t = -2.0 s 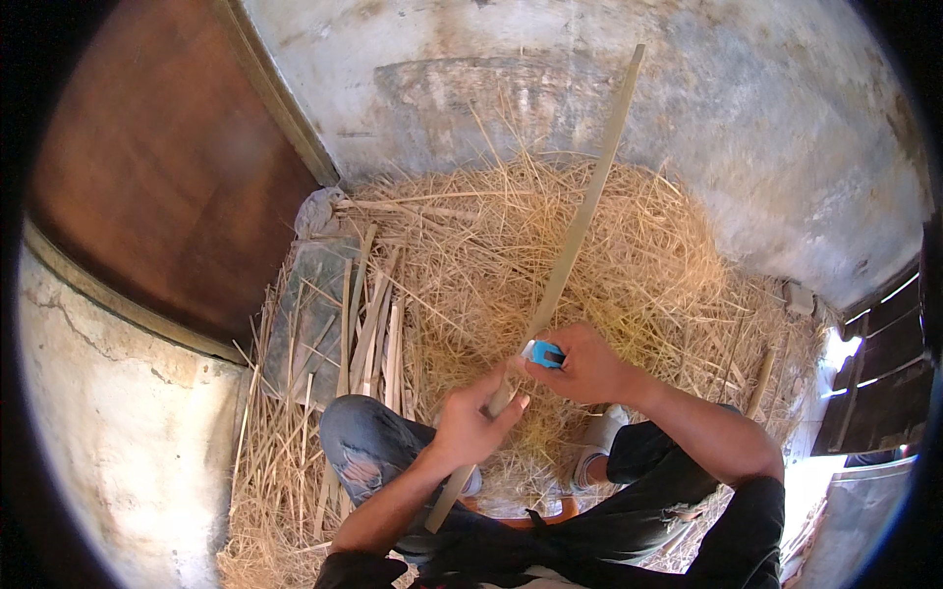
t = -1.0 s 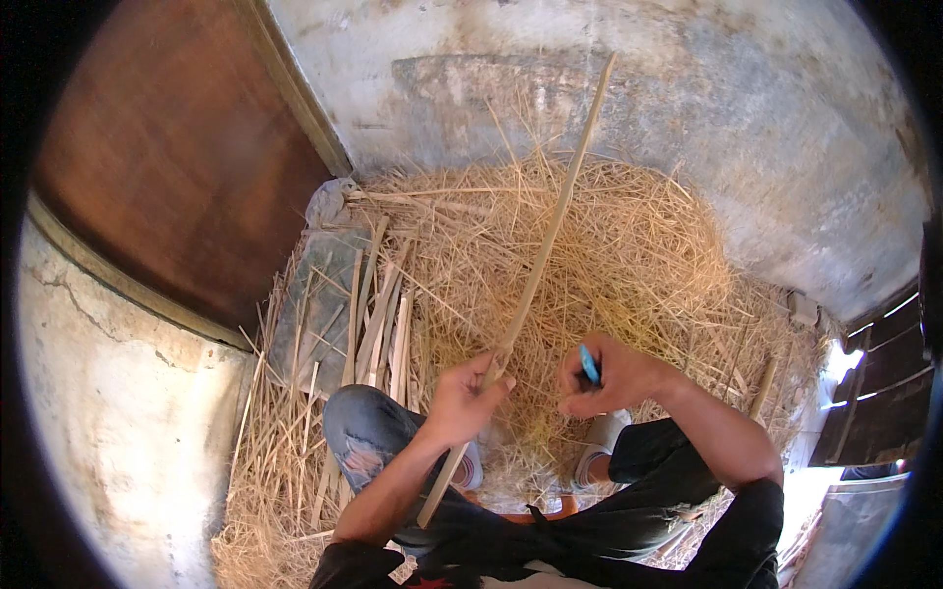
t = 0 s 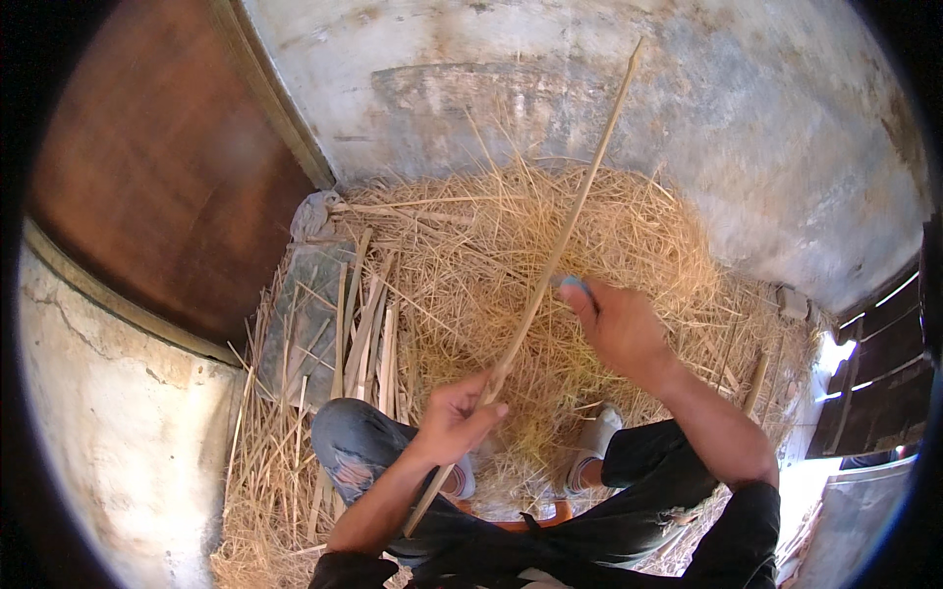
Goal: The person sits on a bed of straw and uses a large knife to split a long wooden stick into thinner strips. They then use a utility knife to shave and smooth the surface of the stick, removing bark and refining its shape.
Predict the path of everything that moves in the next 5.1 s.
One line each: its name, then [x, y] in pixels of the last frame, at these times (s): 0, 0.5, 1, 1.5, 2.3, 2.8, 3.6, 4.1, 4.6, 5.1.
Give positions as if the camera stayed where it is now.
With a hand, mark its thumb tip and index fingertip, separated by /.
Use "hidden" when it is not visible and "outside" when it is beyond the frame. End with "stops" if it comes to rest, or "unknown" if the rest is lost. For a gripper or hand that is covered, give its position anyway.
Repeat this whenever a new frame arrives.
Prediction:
long thin bamboo strip: [538, 294] [535, 302] [538, 298] [545, 305] [565, 307] [593, 324] [488, 299] [552, 309] [533, 296] [541, 299]
blue utility knife: [578, 289] [535, 361] [557, 321] [536, 366] [536, 382] [546, 410] [551, 387] [588, 294] [538, 348] [541, 353]
left hand: [502, 409]/[508, 369] [499, 411]/[506, 371] [503, 413]/[511, 376] [505, 415]/[516, 382] [512, 424]/[524, 390] [522, 444]/[532, 398] [476, 410]/[490, 356] [497, 433]/[524, 382] [486, 425]/[508, 373] [490, 428]/[510, 373]
right hand: [558, 303]/[575, 311] [533, 352]/[552, 354] [536, 341]/[555, 343] [521, 378]/[544, 392] [526, 390]/[567, 410] [539, 421]/[546, 420] [541, 409]/[567, 408] [570, 306]/[585, 311] [532, 347]/[549, 345] [529, 351]/[540, 347]

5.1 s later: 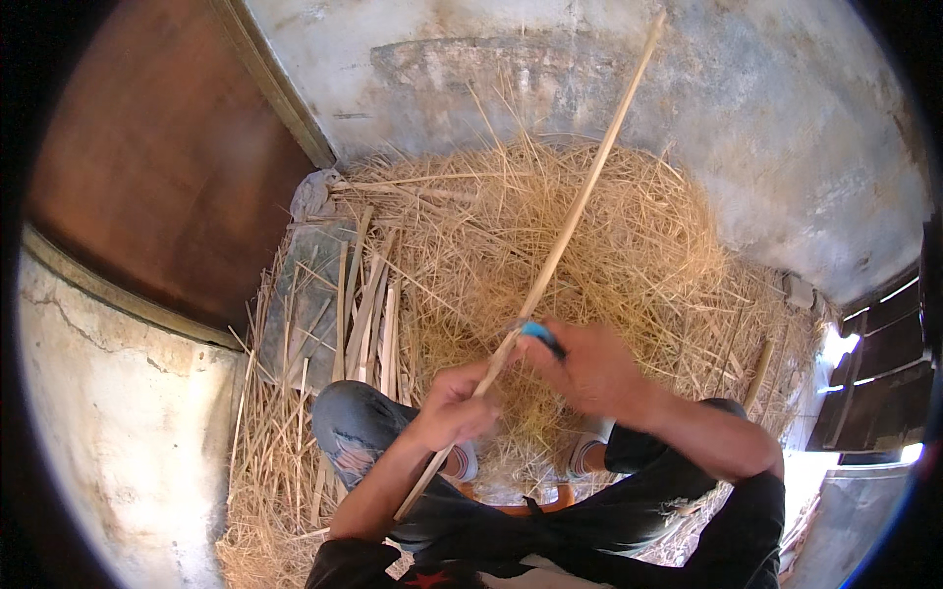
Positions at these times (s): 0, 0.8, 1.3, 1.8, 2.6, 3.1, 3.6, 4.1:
long thin bamboo strip: [542, 280] [552, 295] [548, 292] [539, 290] [562, 284] [583, 284] [595, 307] [556, 283]
blue utility knife: [542, 337] [547, 345] [569, 323] [542, 342] [563, 322] [639, 242] [664, 247] [582, 303]
left hand: [490, 415]/[510, 358] [501, 409]/[522, 363] [500, 413]/[520, 363] [496, 405]/[514, 355] [503, 417]/[522, 363] [494, 437]/[528, 387] [515, 433]/[528, 388] [511, 401]/[514, 364]
right hand: [530, 335]/[541, 330] [525, 353]/[556, 353] [535, 350]/[561, 337] [538, 343]/[554, 340] [530, 335]/[547, 322] [610, 238]/[610, 264] [624, 248]/[633, 250] [549, 331]/[571, 286]

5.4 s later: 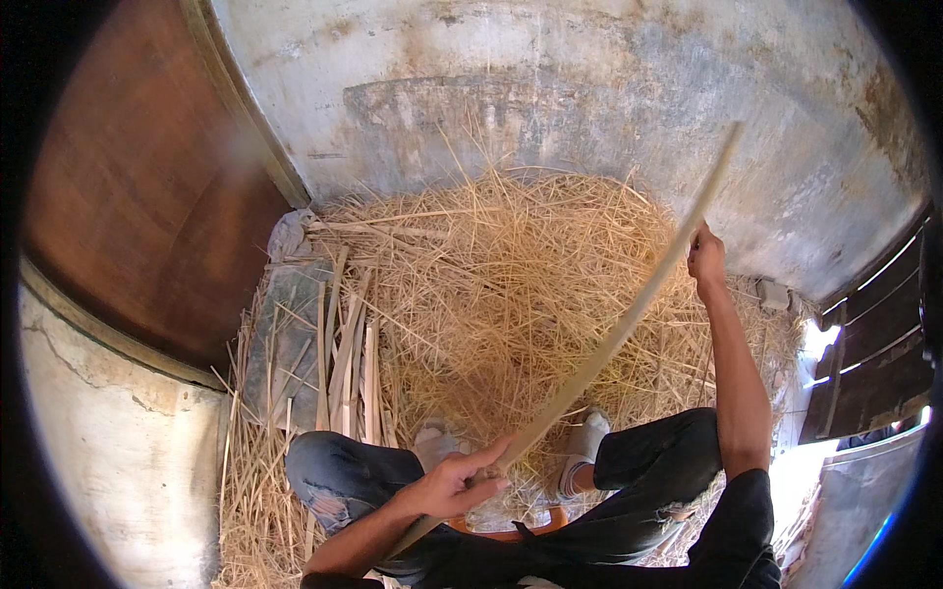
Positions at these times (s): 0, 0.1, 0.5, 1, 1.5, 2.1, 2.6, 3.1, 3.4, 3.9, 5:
long thin bamboo strip: [607, 350] [623, 356] [588, 335] [569, 340] [545, 343] [517, 347] [545, 355] [536, 347] [515, 348] [558, 375] [565, 366]
blue utility knife: [689, 279] [695, 277] [666, 248] [636, 273] [598, 288] [582, 283] [603, 274] [622, 266] [544, 350] [681, 241] [675, 247]
left hand: [498, 484]/[504, 436] [501, 490]/[510, 442] [506, 472]/[516, 420] [513, 450]/[522, 404] [505, 430]/[514, 394] [487, 429]/[486, 392] [493, 452]/[495, 417] [481, 456]/[486, 420] [473, 452]/[473, 414] [487, 479]/[493, 443] [479, 477]/[491, 440]
right hand: [698, 217]/[682, 229] [712, 217]/[683, 224] [648, 231]/[637, 235] [607, 266]/[603, 273] [582, 293]/[595, 301] [557, 304]/[576, 304] [637, 221]/[641, 241] [608, 268]/[619, 281] [545, 348]/[563, 344] [672, 229]/[680, 258] [667, 222]/[649, 238]

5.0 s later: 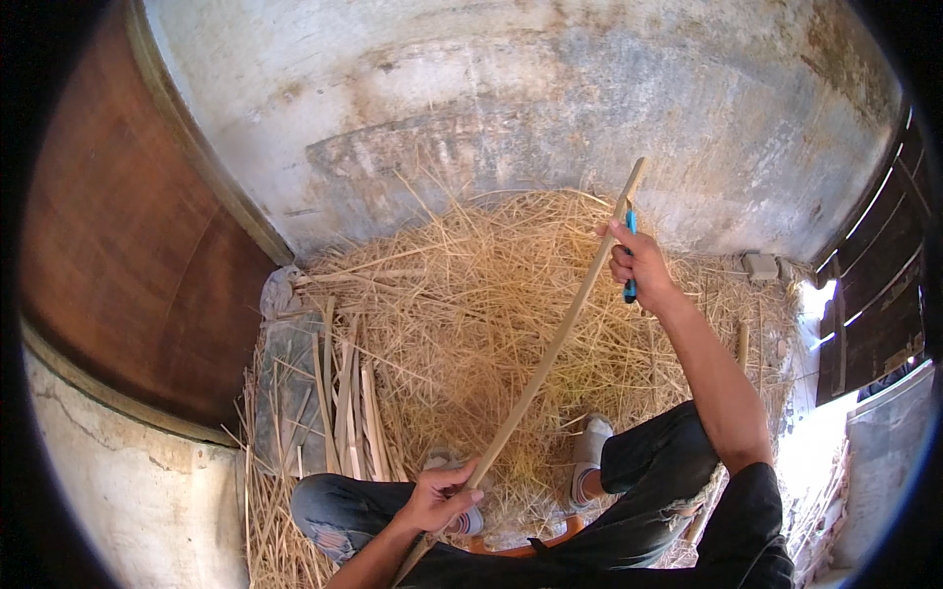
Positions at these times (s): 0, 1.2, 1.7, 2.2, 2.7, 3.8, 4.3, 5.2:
long thin bamboo strip: [538, 377] [463, 407] [462, 410] [461, 413] [467, 412] [482, 423] [475, 422] [467, 427]
blue utility knife: [631, 243] [507, 332] [491, 385] [489, 370] [514, 334] [545, 324] [532, 333] [524, 324]
left hand: [475, 494]/[481, 458] [451, 437]/[464, 406] [459, 439]/[462, 407] [463, 448]/[457, 413] [463, 450]/[463, 416] [474, 461]/[474, 423] [471, 453]/[467, 419] [465, 452]/[464, 418]
right hand: [616, 221]/[604, 240] [490, 357]/[509, 346] [486, 397]/[514, 386] [494, 378]/[521, 363] [503, 345]/[533, 340] [524, 332]/[529, 318] [525, 341]/[542, 341] [512, 343]/[536, 336]

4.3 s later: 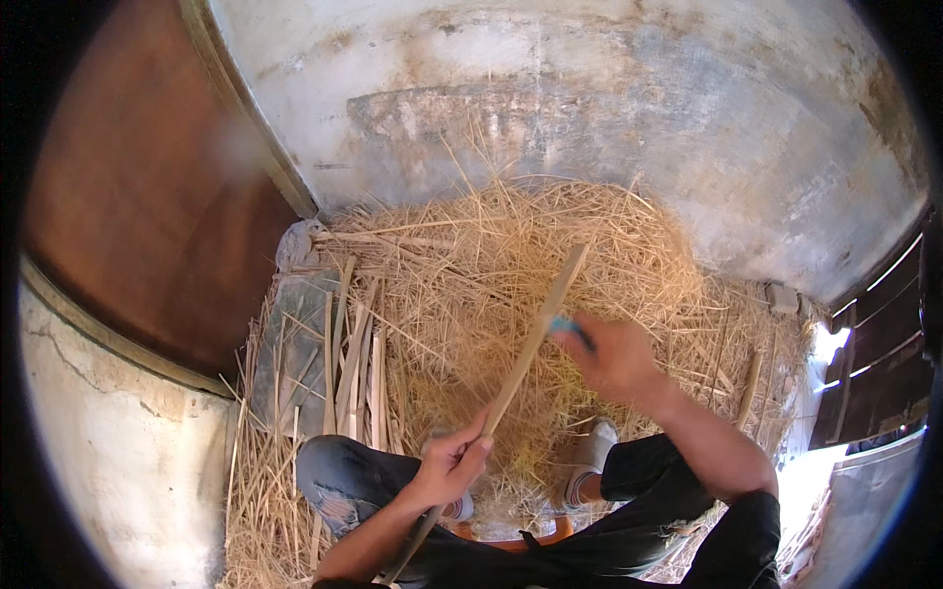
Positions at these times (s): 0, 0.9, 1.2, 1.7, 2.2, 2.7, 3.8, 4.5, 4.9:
long thin bamboo strip: [497, 412] [488, 417] [479, 423] [497, 433] [493, 409] [492, 408] [513, 453] [494, 427] [486, 434]
blue utility knife: [572, 330] [564, 319] [557, 317] [623, 399] [731, 548] [716, 569] hidden [596, 291] [610, 301]
left hand: [487, 445]/[488, 408] [482, 443]/[485, 406] [477, 445]/[482, 410] [487, 458]/[494, 422] [478, 441]/[489, 405] [477, 439]/[486, 404] [484, 483]/[489, 448] [497, 443]/[487, 391] [510, 414]/[507, 368]
right hand: [564, 337]/[580, 340] [549, 337]/[573, 333] [549, 328]/[575, 327] [658, 227]/[661, 261] unknown

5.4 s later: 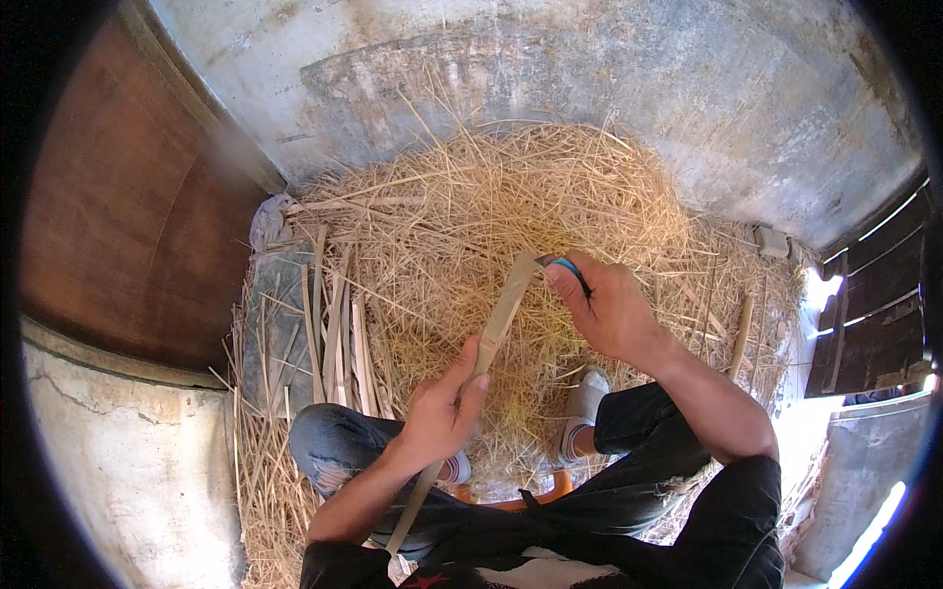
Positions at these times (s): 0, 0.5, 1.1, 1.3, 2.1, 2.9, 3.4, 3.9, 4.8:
blue utility knife: [569, 271] [552, 287] [534, 291] [509, 341] [516, 326] [528, 315] [572, 278] [490, 359] [497, 363]
left hand: [482, 383]/[472, 335] [478, 387]/[471, 340] [473, 380]/[466, 337] [473, 373]/[467, 329] [484, 391]/[479, 332] [480, 396]/[471, 322] [483, 378]/[468, 320] [473, 382]/[481, 323] [478, 357]/[485, 348]
right hand: [555, 274]/[569, 283] [539, 282]/[553, 290] [519, 294]/[533, 298] [498, 348]/[506, 335] [504, 324]/[514, 317] [499, 331]/[511, 331] [526, 296]/[533, 303] [492, 372]/[503, 362] [489, 357]/[491, 390]

